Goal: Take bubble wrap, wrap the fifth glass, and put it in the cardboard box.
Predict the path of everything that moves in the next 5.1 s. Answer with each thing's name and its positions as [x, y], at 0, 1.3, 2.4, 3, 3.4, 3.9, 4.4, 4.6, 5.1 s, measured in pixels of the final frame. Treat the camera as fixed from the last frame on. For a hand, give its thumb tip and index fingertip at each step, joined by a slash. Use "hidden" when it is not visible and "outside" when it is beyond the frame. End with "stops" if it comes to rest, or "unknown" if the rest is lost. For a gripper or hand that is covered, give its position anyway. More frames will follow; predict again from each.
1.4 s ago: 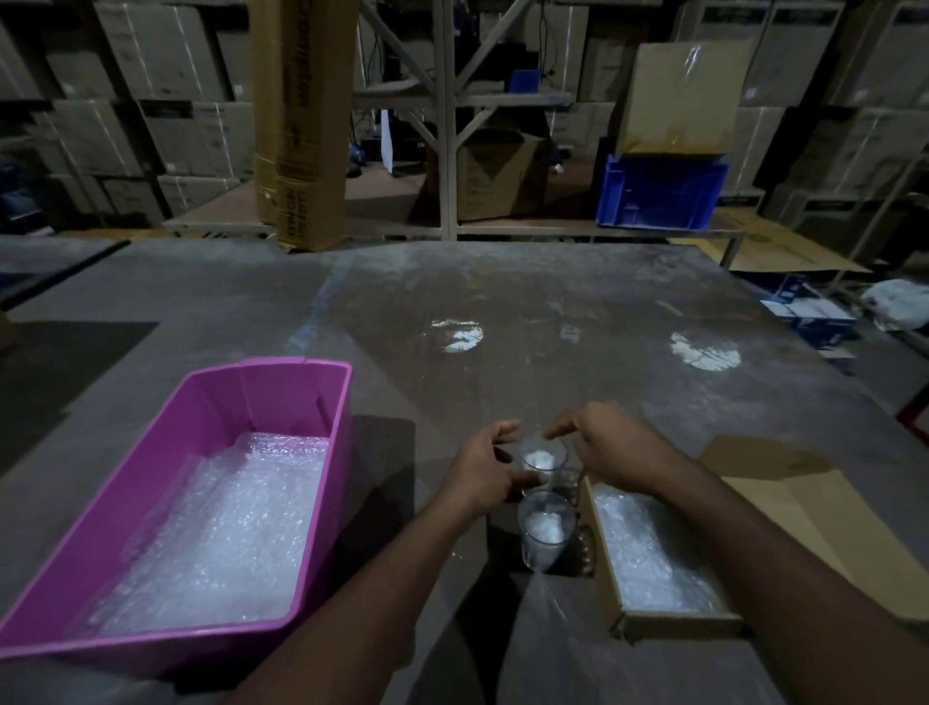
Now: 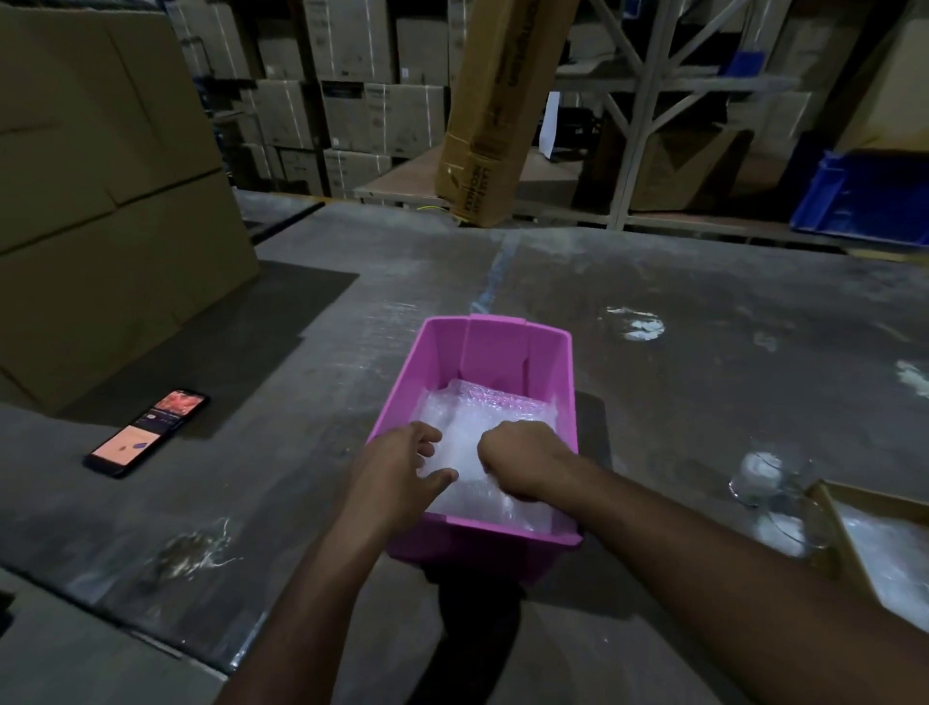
clear bubble wrap sheet: [479, 454] [802, 507] [805, 563] [825, 577] [822, 574] [809, 572] [819, 561] [827, 560] [827, 551]
left hand: [458, 470]/[436, 427] [750, 495]/[715, 486] [724, 461]/[746, 432] [771, 485]/[759, 484] [735, 469]/[788, 482] [762, 499]/[765, 490] [741, 480]/[785, 485] [791, 521]/[790, 487] [756, 482]/[767, 454]
right hand: [519, 460]/[508, 470] [921, 511]/[874, 463] [918, 526]/[900, 475] outside outside/[919, 512] outside/[907, 547] [912, 570]/[894, 525] [911, 531]/[899, 535] [907, 545]/[886, 500]

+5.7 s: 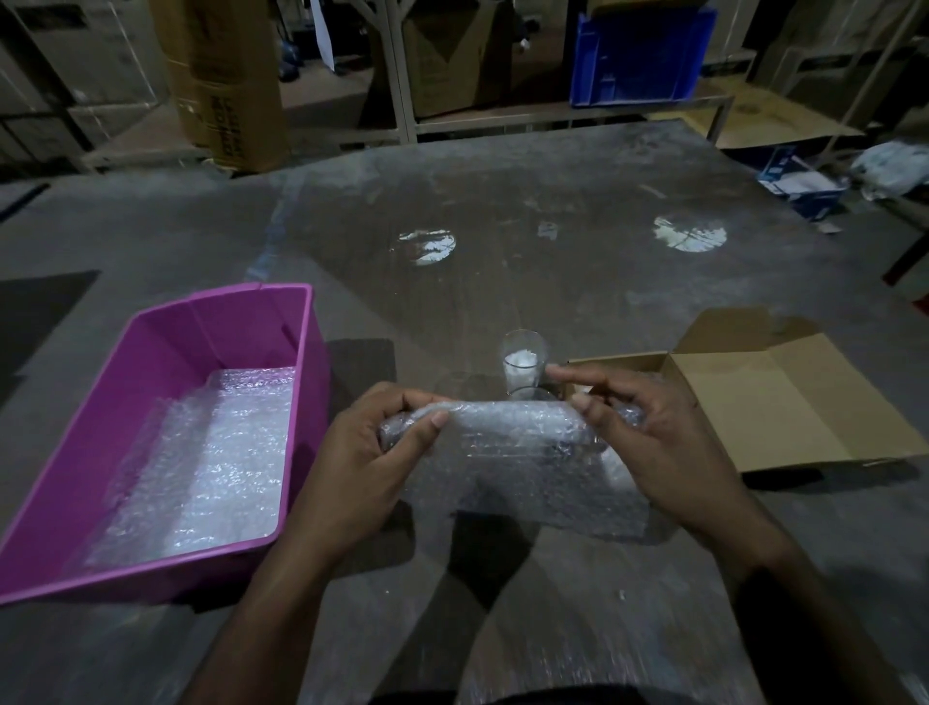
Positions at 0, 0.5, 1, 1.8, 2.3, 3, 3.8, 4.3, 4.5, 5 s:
clear bubble wrap sheet: [511, 454] [510, 451] [499, 451] [510, 432] [507, 420] [500, 432] [496, 420] [513, 427] [511, 425] [496, 410]
left hand: [440, 413]/[450, 412] [459, 444]/[457, 418] [420, 404]/[424, 374] [436, 409]/[450, 393] [454, 439]/[454, 399] [422, 407]/[449, 388] [438, 415]/[452, 411] [484, 442]/[502, 423] [498, 463]/[482, 428] [435, 386]/[429, 380]
right hand: [574, 399]/[550, 374] [560, 423]/[553, 408] [582, 401]/[549, 385] [575, 402]/[548, 370] [560, 418]/[553, 398] [547, 436]/[533, 396] [556, 431]/[531, 391] [538, 418]/[532, 411] [539, 410]/[533, 400] [521, 438]/[513, 420]

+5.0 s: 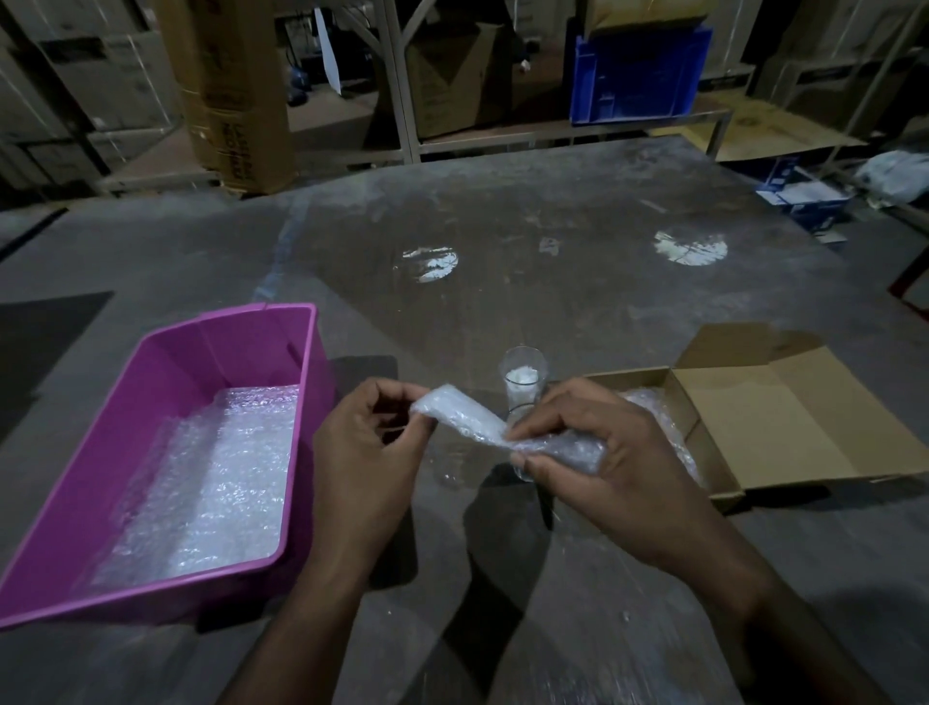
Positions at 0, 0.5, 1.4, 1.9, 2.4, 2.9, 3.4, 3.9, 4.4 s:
clear bubble wrap sheet: [493, 429] [480, 437] [494, 431] [566, 391] [526, 431] [523, 434] [527, 436] [530, 427] [531, 424]
left hand: [433, 405]/[427, 399] [456, 420]/[466, 408] [481, 437]/[485, 421] [492, 435]/[491, 413] [539, 462]/[507, 399] [539, 457]/[510, 403] [537, 463]/[514, 407] [523, 472]/[525, 440] [516, 458]/[529, 433]
right hand: [518, 458]/[509, 440] [508, 478]/[499, 466] [504, 463]/[498, 397] [573, 399]/[569, 376] [526, 431]/[505, 410] [528, 435]/[518, 419] [536, 428]/[520, 412] [577, 450]/[539, 437] [566, 463]/[540, 454]

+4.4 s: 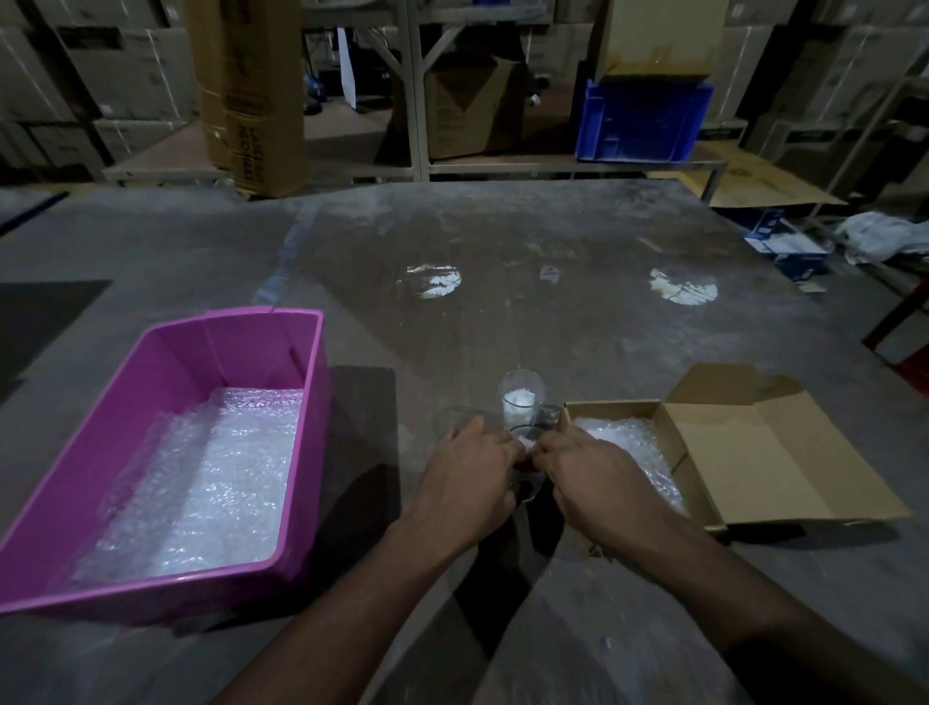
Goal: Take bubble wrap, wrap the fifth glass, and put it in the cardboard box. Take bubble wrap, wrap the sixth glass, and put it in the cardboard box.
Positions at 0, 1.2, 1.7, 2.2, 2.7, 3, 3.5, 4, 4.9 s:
long clear bubble wrap sheet: [203, 486] [203, 486] [203, 486] [203, 486] [222, 463] [204, 479] [102, 486] [276, 384] [447, 564]
left hand: [511, 478]/[525, 454] [518, 477]/[510, 456] [436, 454]/[421, 451] [161, 490]/[133, 489] [158, 521]/[131, 485] [159, 525]/[127, 474] [7, 421]/[15, 417] [75, 359]/[44, 290] [430, 518]/[432, 526]
right hand: [559, 487]/[534, 476] [522, 478]/[508, 472] [548, 451]/[503, 432] [240, 470]/[211, 472] [231, 517]/[237, 515] [256, 477]/[241, 492] [106, 443]/[149, 394] [364, 372]/[359, 375] [456, 476]/[459, 459]

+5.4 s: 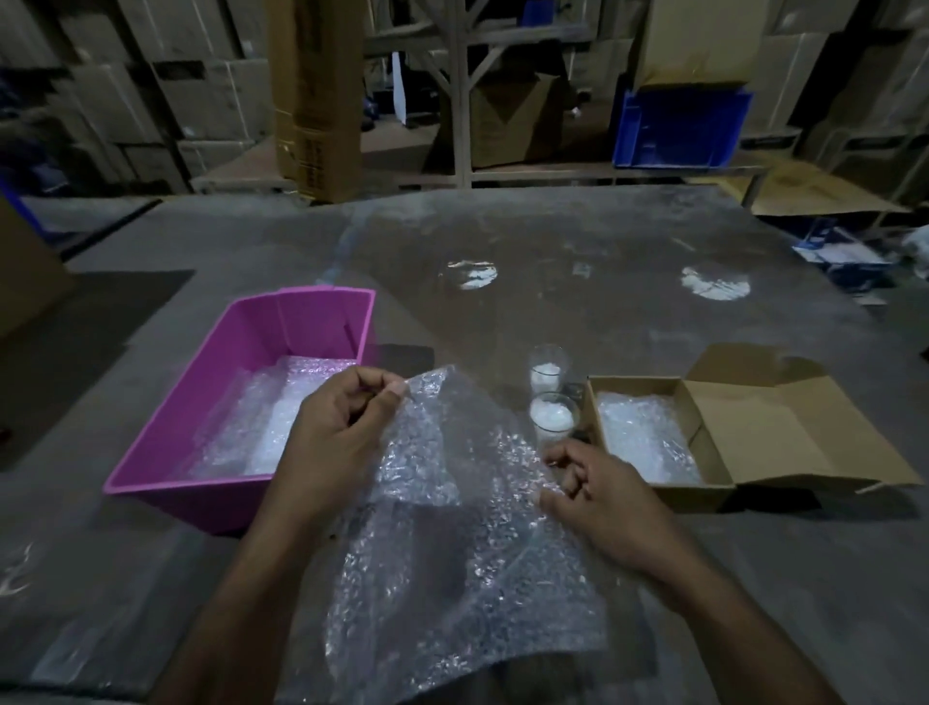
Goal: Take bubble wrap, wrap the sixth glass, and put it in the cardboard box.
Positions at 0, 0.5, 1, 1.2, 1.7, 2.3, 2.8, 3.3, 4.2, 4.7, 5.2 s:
long clear bubble wrap sheet: [457, 531] [493, 567] [511, 536] [500, 521] [495, 486] [493, 473] [492, 459] [486, 488] [477, 503] [470, 503] [476, 485]
left hand: [399, 383]/[407, 395] [501, 426]/[485, 401] [470, 553]/[433, 435] [461, 476]/[441, 424] [450, 436]/[440, 396] [430, 371]/[431, 367] [398, 365]/[360, 379] [387, 382]/[402, 347] [373, 380]/[401, 377] [404, 393]/[407, 390] [391, 381]/[426, 371]
right hand: [531, 494]/[536, 462] [516, 469]/[513, 442] [542, 398]/[557, 410] [548, 395]/[556, 388] [555, 376]/[559, 365] [612, 357]/[590, 353] [622, 363]/[647, 371] [612, 383]/[606, 371] [592, 377]/[576, 362] [559, 400]/[563, 395] [579, 386]/[557, 378]

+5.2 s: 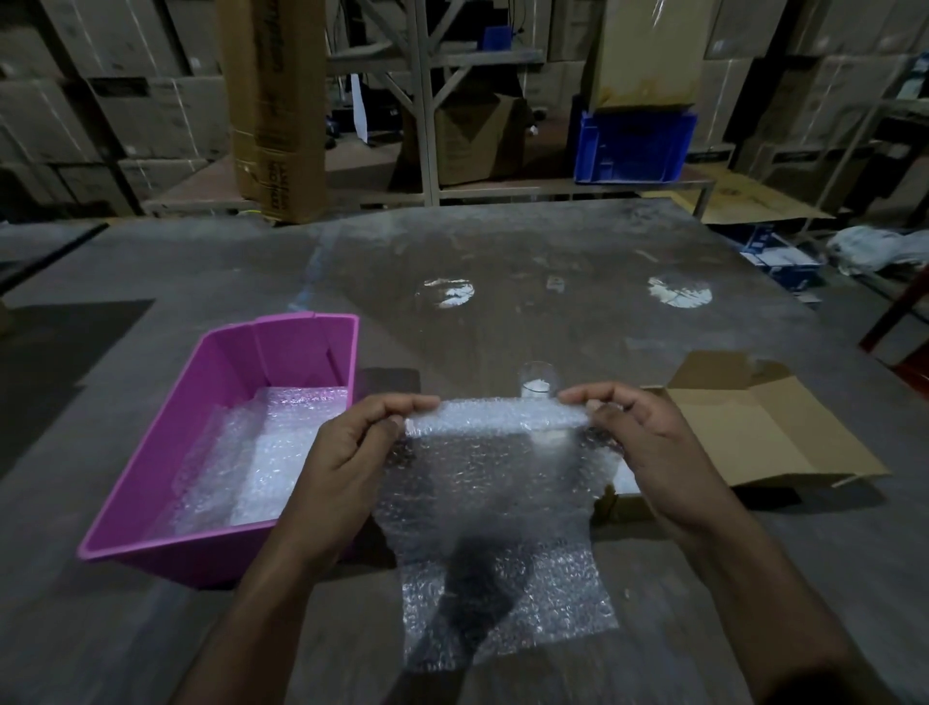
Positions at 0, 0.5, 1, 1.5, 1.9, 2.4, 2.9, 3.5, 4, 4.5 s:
long clear bubble wrap sheet: [496, 516] [494, 507] [507, 504] [514, 471] [558, 478] [580, 502] [590, 520] [536, 477] [515, 490] [519, 467]
left hand: [399, 415]/[434, 402] [410, 410]/[425, 395] [448, 452]/[442, 415] [414, 391]/[433, 373] [494, 432]/[479, 418] [451, 424]/[485, 399] [494, 446]/[495, 443] [490, 466]/[483, 432] [424, 420]/[438, 398] [464, 453]/[460, 410]
right hand: [584, 407]/[563, 400] [588, 400]/[567, 377] [573, 433]/[569, 420] [613, 390]/[580, 381] [630, 402]/[617, 399] [645, 458]/[622, 410] [647, 422]/[628, 397] [599, 437]/[595, 427] [600, 424]/[572, 407] [577, 451]/[573, 428]

